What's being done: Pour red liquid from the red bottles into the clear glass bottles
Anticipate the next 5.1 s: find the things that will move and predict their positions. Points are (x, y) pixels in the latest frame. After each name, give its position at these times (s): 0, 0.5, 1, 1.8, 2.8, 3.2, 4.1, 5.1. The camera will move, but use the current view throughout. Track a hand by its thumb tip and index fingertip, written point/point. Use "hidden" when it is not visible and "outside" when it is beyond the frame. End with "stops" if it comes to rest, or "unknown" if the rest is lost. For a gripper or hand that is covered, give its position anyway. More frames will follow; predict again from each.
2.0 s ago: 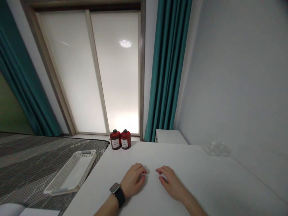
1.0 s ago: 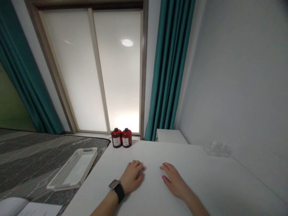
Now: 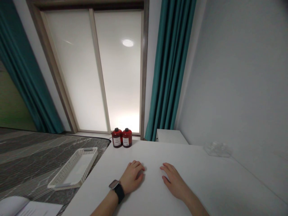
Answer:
clear square glass bottle: (212, 150) (212, 150) (212, 150) (212, 150) (212, 150) (212, 150) (207, 147) (154, 153)
clear square glass bottle: (224, 151) (224, 151) (224, 151) (224, 151) (224, 151) (224, 151) (218, 151) (163, 149)
white pump top with tube: (215, 144) (215, 144) (215, 144) (215, 144) (215, 144) (215, 144) (208, 143) (155, 149)
left hand: (141, 175)/(145, 173) (141, 176)/(145, 173) (141, 176)/(145, 173) (144, 181)/(147, 175) (158, 159)/(161, 159) (198, 158)/(197, 148) (208, 153)/(203, 142) (151, 159)/(151, 146)
right hand: (165, 176)/(159, 169) (165, 177)/(160, 169) (165, 176)/(160, 169) (164, 177)/(160, 169) (178, 180)/(170, 170) (213, 175)/(205, 167) (222, 156)/(219, 146) (166, 153)/(164, 148)

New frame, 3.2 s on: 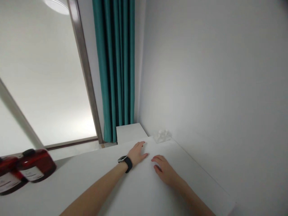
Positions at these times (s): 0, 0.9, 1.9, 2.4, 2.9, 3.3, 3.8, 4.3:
clear square glass bottle: (159, 138) (155, 138) (94, 172) (46, 206) (48, 214) outside outside (73, 212)
clear square glass bottle: (167, 136) (163, 139) (108, 159) (74, 165) (62, 172) (51, 176) stops
white pump top with tube: (160, 133) (156, 134) (91, 167) (41, 198) (42, 207) (40, 213) (54, 213) (52, 215)
left hand: (146, 154)/(146, 144) (156, 143)/(152, 134) (85, 184)/(88, 163) outside/(39, 194) outside/(43, 197) outside/(48, 201) outside/(63, 205) outside/(57, 205)
right hand: (157, 167)/(151, 162) (165, 143)/(164, 135) (111, 164)/(109, 158) (76, 171)/(74, 164) (73, 172)/(71, 166) (49, 210)/(52, 205) outside/(58, 212) outside/(59, 198)

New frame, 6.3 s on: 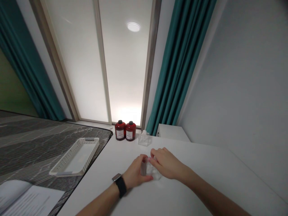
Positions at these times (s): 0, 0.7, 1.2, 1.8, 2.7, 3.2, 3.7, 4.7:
clear square glass bottle: (152, 169) (151, 168) (152, 169) (154, 169) (154, 168) (153, 168) (153, 167) (161, 166)
white pump top with tube: (153, 160) (153, 161) (158, 158) (165, 154) (175, 158) (170, 150) stops
left hand: (150, 179)/(149, 161) (151, 180)/(149, 161) (152, 180)/(150, 162) (150, 179)/(149, 162) (150, 178)/(149, 161) (149, 177)/(149, 159) (149, 179)/(148, 155) (143, 166)/(145, 159)
right hand: (150, 158)/(152, 161) (155, 166)/(149, 160) (149, 160)/(150, 165) (162, 156)/(158, 155) (172, 158)/(173, 158) (171, 151)/(172, 150) (174, 151)/(173, 147) (166, 175)/(168, 151)

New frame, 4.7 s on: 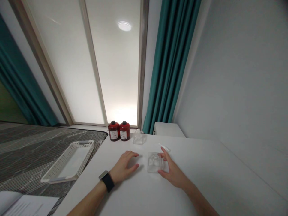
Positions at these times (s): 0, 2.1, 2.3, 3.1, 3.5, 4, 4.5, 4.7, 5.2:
red bottle with white label: (114, 131) (113, 142) (120, 151) (132, 162) (132, 163) (133, 164) stops
black bottle cap: (113, 122) (112, 132) (121, 139) (133, 151) (132, 151) (132, 154) stops
left hand: (137, 164)/(139, 158) (118, 141)/(114, 135) (125, 152)/(122, 142) (137, 167)/(133, 150) (138, 168)/(133, 151) (138, 170)/(135, 153) stops

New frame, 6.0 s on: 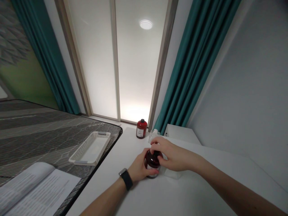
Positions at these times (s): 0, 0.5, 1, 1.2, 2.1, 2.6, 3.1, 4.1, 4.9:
red bottle with white label: (153, 163) (153, 163) (153, 164) (153, 164) (153, 163) (153, 163) (153, 163) (153, 163) (162, 161)
black bottle cap: (156, 154) (156, 152) (156, 153) (157, 153) (167, 147) (192, 166) (180, 158) (187, 164) (187, 163)
left hand: (159, 173)/(154, 152) (159, 173)/(155, 151) (160, 173)/(155, 153) (160, 174)/(155, 153) (159, 172)/(155, 151) (157, 169)/(154, 151) (157, 168)/(154, 151) (156, 168)/(153, 151) (169, 168)/(161, 149)
right hand: (159, 156)/(153, 156) (155, 154)/(153, 151) (163, 156)/(155, 157) (159, 156)/(155, 158) (168, 145)/(169, 146) (192, 165)/(195, 167) (192, 172)/(188, 161) (186, 165)/(182, 164) (172, 178)/(172, 158)

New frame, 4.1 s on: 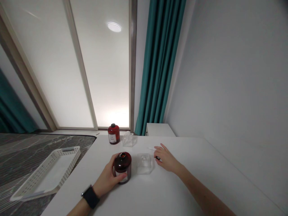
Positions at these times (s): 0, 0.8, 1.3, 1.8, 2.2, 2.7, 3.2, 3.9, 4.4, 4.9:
clear square glass bottle: (145, 164) hidden hidden (143, 163) (137, 167) (131, 169) (132, 173) (132, 174) stops
red bottle with white label: (122, 168) (126, 164) (156, 161) (162, 162) (158, 167) (153, 170) stops
left hand: (125, 172)/(123, 155) (133, 169)/(127, 152) (162, 171)/(156, 150) (141, 172)/(140, 150) (136, 177)/(136, 156) (131, 176)/(128, 155) (133, 184)/(132, 160) (135, 186)/(133, 161) (136, 188)/(134, 163) (136, 190)/(134, 165)
right hand: (157, 159)/(153, 159) (140, 177)/(138, 158) (149, 174)/(155, 149) (156, 166)/(161, 150) (155, 171)/(157, 154) (152, 179)/(153, 155) (158, 184)/(151, 160) (159, 184)/(147, 160) stops

